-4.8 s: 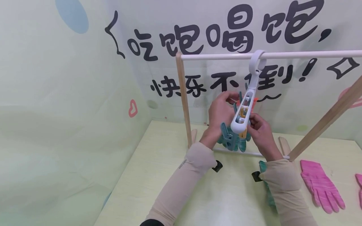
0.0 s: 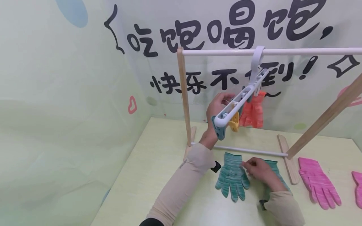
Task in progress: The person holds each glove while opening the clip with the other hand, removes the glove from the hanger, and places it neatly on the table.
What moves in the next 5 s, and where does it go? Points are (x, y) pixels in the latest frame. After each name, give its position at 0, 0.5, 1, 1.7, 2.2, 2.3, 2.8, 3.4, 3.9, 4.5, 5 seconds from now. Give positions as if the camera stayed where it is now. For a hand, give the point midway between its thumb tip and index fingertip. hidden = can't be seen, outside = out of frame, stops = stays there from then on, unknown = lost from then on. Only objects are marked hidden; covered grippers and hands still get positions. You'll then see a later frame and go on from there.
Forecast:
orange knit glove: (253, 113) (253, 113) (253, 113) (253, 113) (252, 113) (251, 114) (249, 118) (251, 121) (248, 122) (239, 128) (228, 134)
white clip hanger: (245, 95) (241, 92) (241, 92) (241, 92) (241, 92) (241, 92) (241, 92) (240, 91) (240, 92) (241, 93) (236, 90)
left hand: (228, 100) (218, 108) unknown
right hand: (239, 164) (252, 136) (259, 117) (261, 115) (260, 115) (260, 114) (262, 103) (256, 91) (255, 90) (253, 92) (252, 94)

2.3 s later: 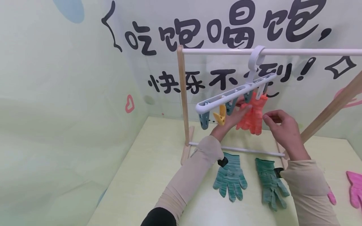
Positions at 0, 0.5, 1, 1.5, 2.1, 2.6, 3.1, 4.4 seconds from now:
orange knit glove: (252, 116) (250, 119) (252, 123) (249, 124) (241, 131) (229, 136) (207, 143) (198, 174)
left hand: (245, 104) (241, 106) (242, 108) (242, 110) (228, 117) (217, 121) (201, 130) (191, 157)
right hand: (259, 115) (261, 104) (255, 91) (253, 91) (252, 93) (251, 95) stops

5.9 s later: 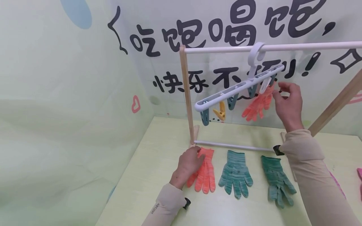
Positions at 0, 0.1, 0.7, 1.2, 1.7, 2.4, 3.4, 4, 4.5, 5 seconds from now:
orange knit glove: (204, 171) (204, 171) (201, 161) stops
orange knit glove: (259, 105) (259, 105) (259, 105) (259, 105) (259, 105) (262, 103) (262, 109) (261, 115) (263, 116) (251, 122)
white clip hanger: (243, 86) (243, 86) (243, 86) (243, 86) (243, 86) (242, 88) (236, 88) (233, 88) stops
left hand: (198, 152) (198, 152) (204, 146) (229, 122) (240, 104) (256, 100) (253, 106) (254, 107) (254, 109) (241, 118)
right hand: (272, 86) (272, 84) (273, 80) (270, 81) (267, 82) (263, 84) (265, 81) (261, 84) (264, 85) (267, 84)

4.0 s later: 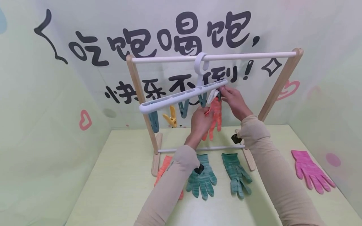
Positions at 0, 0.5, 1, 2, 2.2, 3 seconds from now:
orange knit glove: (214, 117) (216, 118) (206, 125) (158, 153) (146, 160) (130, 186)
left hand: (208, 110) (208, 112) (198, 121) (148, 147) (137, 154) (119, 174)
right hand: (212, 88) (214, 90) (216, 89) (220, 89) (220, 91) (223, 98)

